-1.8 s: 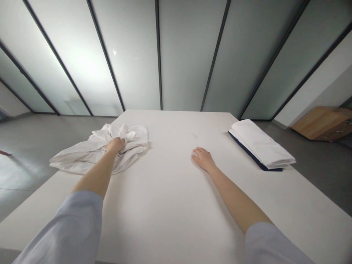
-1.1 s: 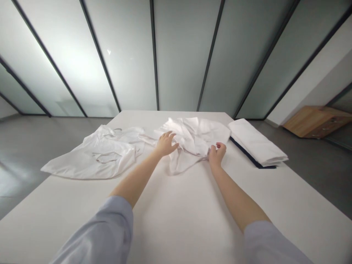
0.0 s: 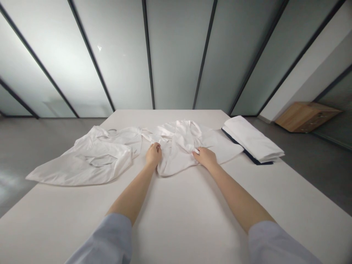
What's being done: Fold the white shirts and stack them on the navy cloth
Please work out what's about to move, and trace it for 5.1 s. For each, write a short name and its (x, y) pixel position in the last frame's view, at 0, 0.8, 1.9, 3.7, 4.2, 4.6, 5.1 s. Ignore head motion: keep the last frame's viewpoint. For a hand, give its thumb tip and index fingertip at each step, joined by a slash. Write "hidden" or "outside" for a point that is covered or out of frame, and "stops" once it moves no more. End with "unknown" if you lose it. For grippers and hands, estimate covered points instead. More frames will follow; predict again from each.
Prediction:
white button-up shirt: (181, 145) (177, 146) (177, 151) (178, 159) (174, 160) (178, 159) (178, 164)
left hand: (159, 148)/(161, 146) (175, 158)/(172, 149) (163, 151)/(160, 148) (179, 148)/(176, 142) (137, 134)/(135, 127) (162, 154)/(159, 147) (165, 163)/(160, 152)
right hand: (193, 152)/(196, 153) (193, 156)/(194, 152) (200, 149)/(201, 152) (182, 146)/(178, 146) (174, 154)/(174, 154) (221, 129)/(218, 127) (197, 158)/(197, 152)

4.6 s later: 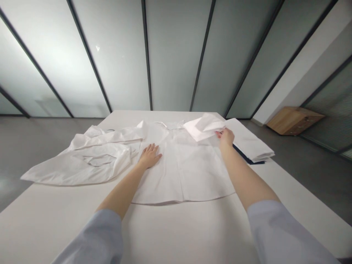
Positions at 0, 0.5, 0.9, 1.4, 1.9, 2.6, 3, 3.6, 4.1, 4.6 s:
white button-up shirt: (176, 158) (177, 164) (177, 176) (176, 189) (175, 188) (175, 183) (176, 176) (177, 171) stops
left hand: (160, 154)/(158, 147) (164, 163)/(159, 152) (164, 154)/(161, 148) (166, 156)/(160, 145) (165, 141)/(166, 143) unknown
right hand: (217, 130)/(214, 129) (194, 158)/(194, 152) (189, 157)/(188, 152) (188, 160)/(189, 156) (184, 141)/(183, 144) (186, 162)/(185, 155) (189, 154)/(188, 149) (191, 149)/(191, 147) (199, 147)/(197, 146) (217, 144)/(218, 142)

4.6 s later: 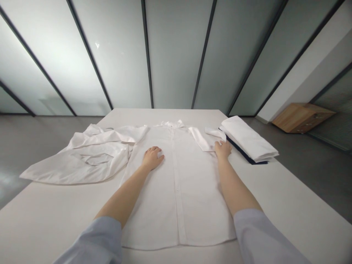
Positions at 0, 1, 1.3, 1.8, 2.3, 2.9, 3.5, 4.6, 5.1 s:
left hand: (162, 156)/(162, 151) (160, 157)/(163, 147) (163, 157)/(162, 148) (168, 152)/(171, 151) (169, 159)/(170, 152) (154, 152)/(151, 150) (157, 164)/(150, 163) (151, 156)/(150, 150) (153, 160)/(153, 151)
right hand: (217, 143)/(219, 141) (177, 159)/(171, 151) (178, 153)/(171, 152) (178, 154)/(172, 155) (185, 146)/(182, 153) (180, 156)/(175, 151) (192, 159)/(190, 153) (202, 144)/(203, 143) (205, 140)/(206, 140)

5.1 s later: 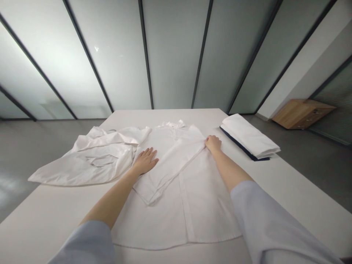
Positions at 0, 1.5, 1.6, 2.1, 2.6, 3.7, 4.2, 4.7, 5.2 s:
left hand: (157, 160)/(156, 152) (140, 145)/(133, 141) (138, 144)/(133, 141) (158, 146)/(158, 141) (166, 153)/(164, 144) (175, 164)/(176, 158) (164, 156)/(166, 148) (161, 154)/(164, 152) (158, 153)/(162, 148)
right hand: (207, 139)/(207, 139) (192, 155)/(194, 149) (192, 155)/(194, 149) (192, 155)/(194, 149) (192, 155)/(194, 149) (171, 143)/(169, 141) (211, 145)/(210, 144) unknown

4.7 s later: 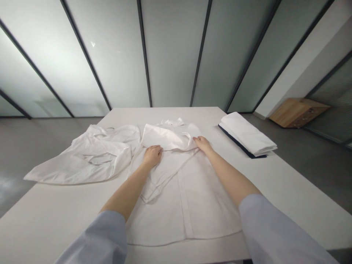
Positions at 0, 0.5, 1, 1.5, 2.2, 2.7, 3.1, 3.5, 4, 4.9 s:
white button-up shirt: (178, 167) (179, 167) (178, 168) (178, 168) (178, 168) (177, 168) (178, 169) (179, 168) (179, 173) (181, 199)
left hand: (160, 152)/(163, 150) (157, 151)/(161, 146) (144, 148)/(148, 144) (137, 146)/(140, 142) (159, 150)/(156, 145) (156, 148)/(154, 144) (156, 148)/(153, 143) (163, 154)/(156, 143) (164, 158)/(158, 148) (164, 157)/(157, 150)

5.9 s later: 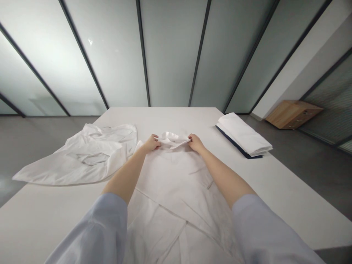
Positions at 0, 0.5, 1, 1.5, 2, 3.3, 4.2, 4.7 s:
white button-up shirt: (177, 202) (178, 202) (177, 202) (175, 190) (175, 175) (173, 154) stops
left hand: (160, 145)/(160, 138) (158, 143)/(159, 140) (167, 151)/(162, 141) (177, 158)/(169, 148) (174, 150)/(169, 141) (169, 163)/(165, 155) (162, 162)/(163, 156) (162, 162)/(162, 156)

